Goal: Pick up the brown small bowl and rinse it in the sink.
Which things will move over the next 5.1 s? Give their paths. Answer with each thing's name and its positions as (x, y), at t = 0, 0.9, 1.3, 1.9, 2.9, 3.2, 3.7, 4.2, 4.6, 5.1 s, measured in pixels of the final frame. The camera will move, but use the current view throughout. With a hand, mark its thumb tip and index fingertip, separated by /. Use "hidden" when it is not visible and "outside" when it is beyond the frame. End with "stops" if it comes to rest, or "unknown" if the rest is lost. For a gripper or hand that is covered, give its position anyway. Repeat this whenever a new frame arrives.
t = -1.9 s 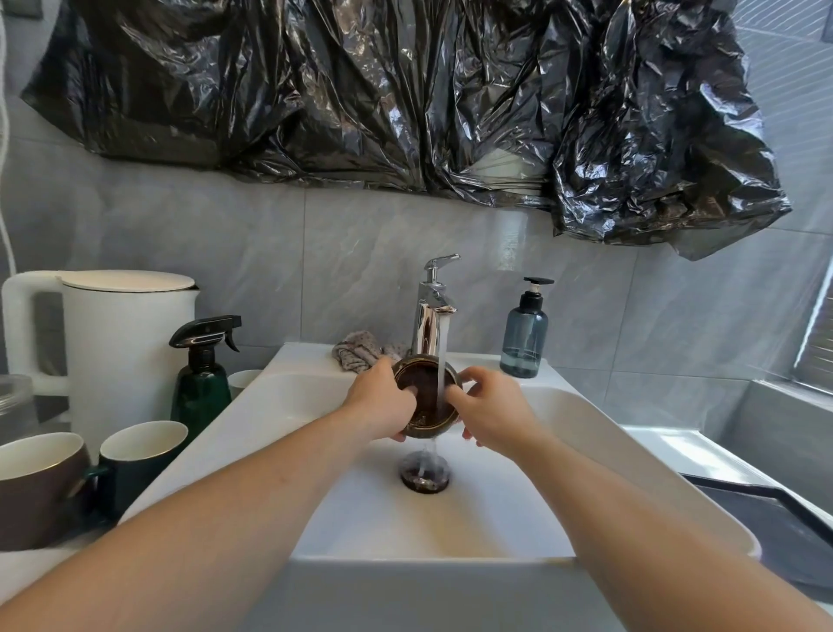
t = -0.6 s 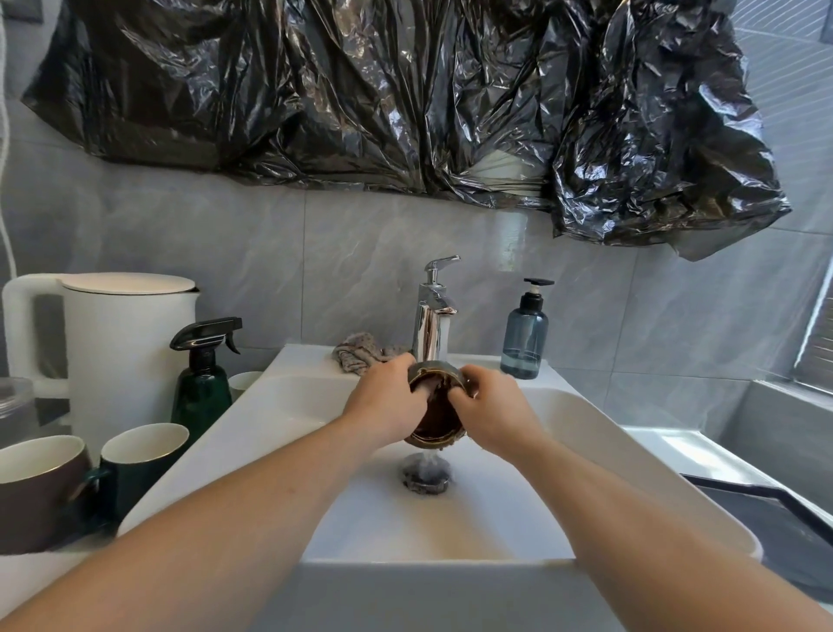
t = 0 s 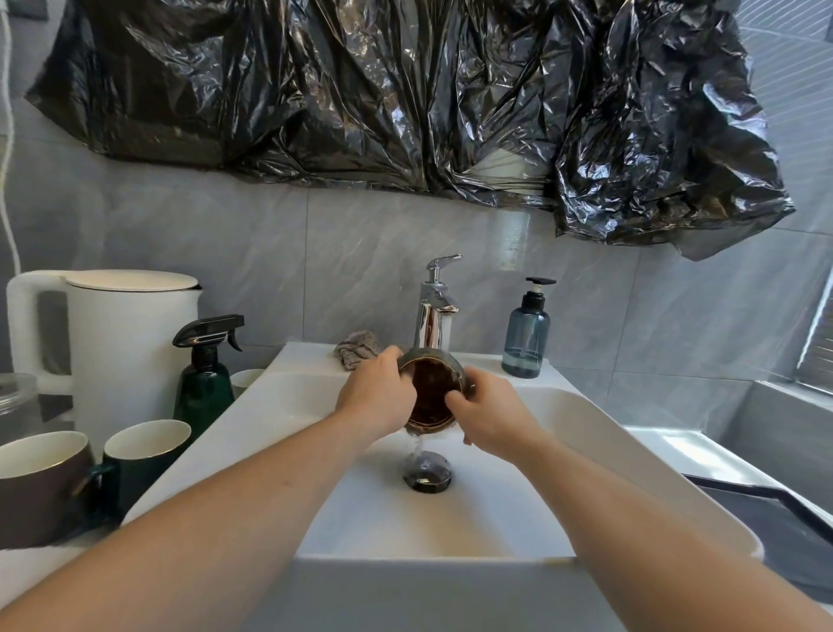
left hand: (408, 363)/(409, 366) (406, 369)/(406, 381) (410, 389)/(425, 379) (410, 381)/(423, 372) (405, 355)/(421, 404) (416, 350)/(426, 411) (429, 360)/(426, 406) (448, 399)/(428, 389) (427, 401)/(426, 381) (415, 381)/(415, 356)
right hand: (454, 391)/(447, 391) (443, 387)/(441, 377) (462, 373)/(456, 379) (451, 392)/(445, 367) (430, 405)/(441, 390) (437, 391)/(443, 381) (457, 367)/(459, 372) (472, 351)/(464, 384) (453, 366)/(454, 387) (424, 416)/(449, 382)

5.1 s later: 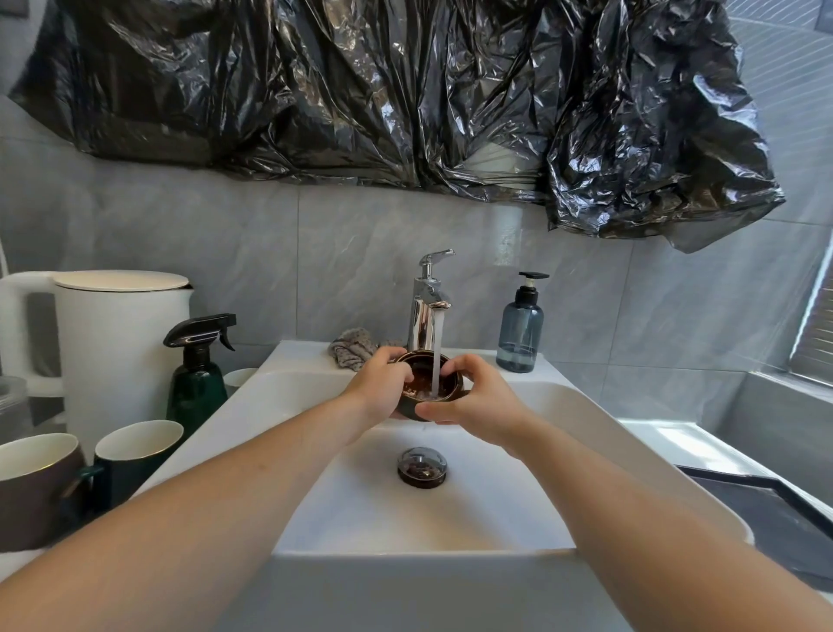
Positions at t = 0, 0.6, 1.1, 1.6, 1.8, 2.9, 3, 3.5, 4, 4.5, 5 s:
small brown bowl: (424, 384) (426, 397) (434, 397) (431, 399) (433, 398) (431, 395) (434, 391) (427, 389) (415, 377) (412, 372) (422, 379)
left hand: (409, 377)/(409, 352) (398, 390)/(405, 360) (410, 389)/(418, 374) (408, 386)/(416, 382) (414, 380)/(417, 381) (412, 372)/(413, 377) (413, 368)/(414, 375) (407, 363)/(413, 368) (392, 370)/(392, 364) (384, 379)/(393, 374) (402, 364)/(397, 363)
right hand: (418, 412)/(443, 378) (436, 402)/(434, 385) (456, 396)/(451, 387) (449, 391)/(442, 385) (449, 387)/(443, 384) (452, 387)/(444, 380) (454, 380)/(446, 373) (439, 369)/(446, 354) (429, 358)/(443, 338) (419, 372)/(436, 332) (441, 363)/(444, 354)

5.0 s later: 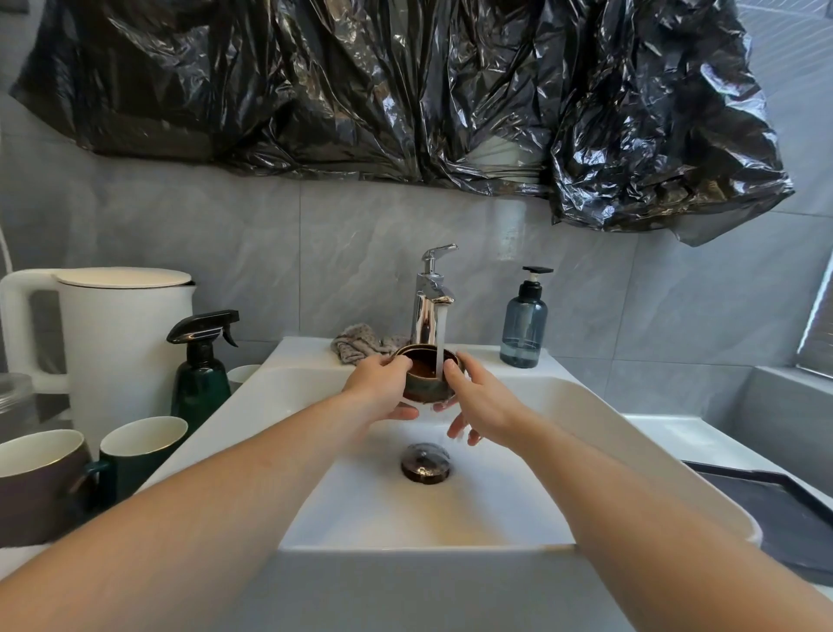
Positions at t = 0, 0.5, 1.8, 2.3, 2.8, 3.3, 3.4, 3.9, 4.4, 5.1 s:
small brown bowl: (426, 374) (441, 384) (437, 415) (438, 425) (440, 400) (437, 397) (434, 398) (443, 392) (436, 405) (434, 411)
left hand: (405, 359)/(400, 358) (420, 374)/(424, 345) (413, 391)/(421, 401) (426, 402)/(423, 411) (430, 395)/(429, 392) (425, 378)/(417, 371) (424, 371)/(415, 368) (426, 385)/(421, 383) (406, 392)/(406, 402) (398, 400)/(399, 423)
right hand: (444, 359)/(447, 350) (461, 392)/(466, 381) (454, 394)/(450, 396) (461, 401)/(451, 402) (464, 398)/(456, 385) (456, 398)/(446, 384) (450, 395)/(441, 385) (465, 379)/(456, 383) (454, 389)/(449, 379) (460, 398)/(448, 386)

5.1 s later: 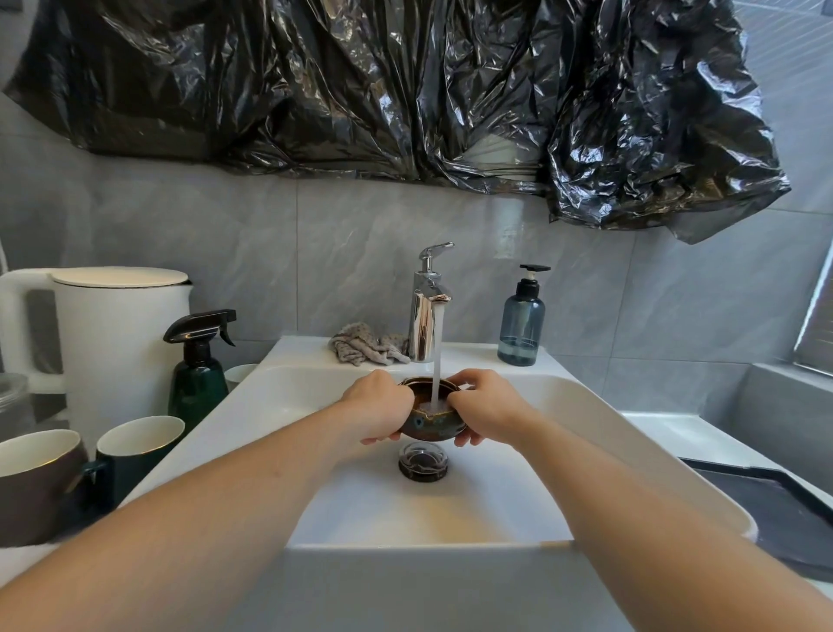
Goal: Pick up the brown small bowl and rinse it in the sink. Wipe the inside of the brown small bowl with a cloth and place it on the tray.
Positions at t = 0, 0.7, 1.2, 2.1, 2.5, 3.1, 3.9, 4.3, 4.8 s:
small brown bowl: (432, 409) (444, 407) (445, 410) (431, 391) (428, 417) (430, 437) (437, 404) (429, 404) (431, 415)
left hand: (395, 399)/(397, 421) (422, 393)/(421, 411) (436, 405)/(428, 417) (406, 368)/(403, 354) (412, 379)/(413, 373) (408, 401)/(410, 401) (432, 366)/(424, 360) (464, 278)/(448, 232) (439, 289)/(448, 262)
right hand: (458, 397)/(446, 384) (481, 389)/(469, 401) (474, 386)/(459, 384) (455, 396)/(448, 376) (445, 406)/(441, 403) (431, 406)/(438, 422) (459, 381)/(455, 388) (454, 385)/(450, 385) (456, 394)/(447, 390)

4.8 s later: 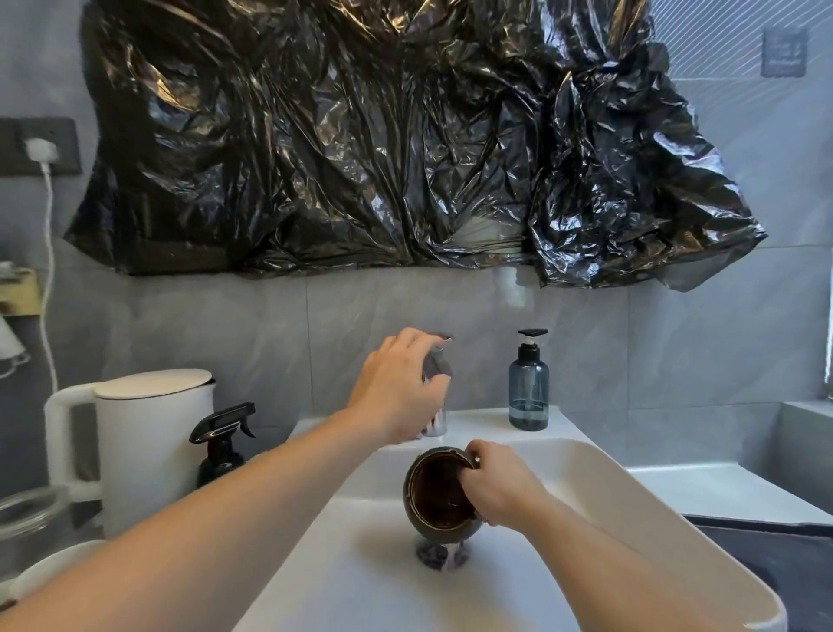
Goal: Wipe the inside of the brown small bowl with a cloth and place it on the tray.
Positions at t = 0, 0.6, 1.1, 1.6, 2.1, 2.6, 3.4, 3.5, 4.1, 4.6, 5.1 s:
small brown bowl: (444, 494) (428, 465) (423, 463) (423, 468) (423, 471) (389, 498) (372, 510) (369, 512) (394, 484) (415, 471) (414, 457)
gray patterned cloth: (365, 430) (365, 430) (365, 430) (365, 430) (365, 430) (365, 430) (370, 431) (377, 435) (501, 509) (495, 484) (473, 464)
left hand: (437, 370)/(444, 341) (399, 461)/(404, 452) (396, 460)/(404, 429) (395, 472)/(400, 441) (395, 474)/(401, 441) (368, 459)/(372, 461) (345, 481)/(351, 475) (344, 480)/(348, 477) (372, 455)/(363, 473) (397, 440)/(390, 466) (432, 429)/(397, 427)
right hand: (466, 469)/(459, 466) (449, 456)/(446, 451) (439, 487)/(445, 458) (441, 489)/(447, 460) (438, 494)/(449, 464) (399, 439)/(405, 443) (381, 421)/(386, 431) (382, 416)/(392, 436) (491, 466)/(489, 478) (486, 440)/(493, 456) (484, 424)/(478, 443)

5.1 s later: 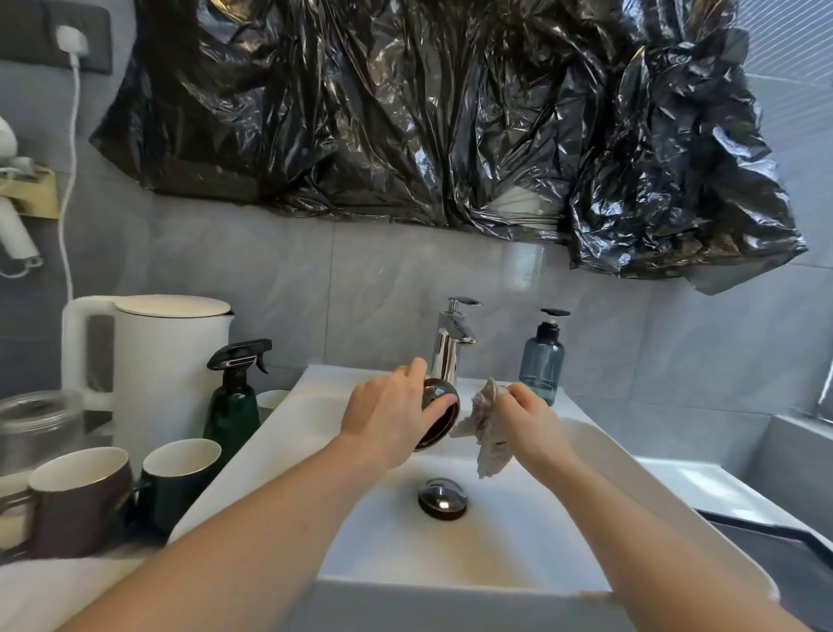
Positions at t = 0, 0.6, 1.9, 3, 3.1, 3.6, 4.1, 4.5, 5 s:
gray patterned cloth: (488, 427) (467, 431) (450, 433) (451, 422) (449, 417) (437, 412) (459, 433) (457, 438) (457, 462)
left hand: (453, 390)/(417, 383) (417, 373)/(393, 397) (429, 379)/(424, 404) (427, 380)/(424, 410) (428, 380)/(430, 410) (413, 364)/(418, 402) (425, 368)/(422, 397) (423, 373)/(424, 403) (416, 365)/(405, 396)
right hand: (501, 392)/(493, 409) (456, 406)/(462, 397) (440, 414)/(413, 404) (447, 413)/(431, 390) (444, 414)/(426, 393) (432, 412)/(418, 415) (447, 404)/(442, 394) (439, 417)/(425, 384) (434, 416)/(439, 439)

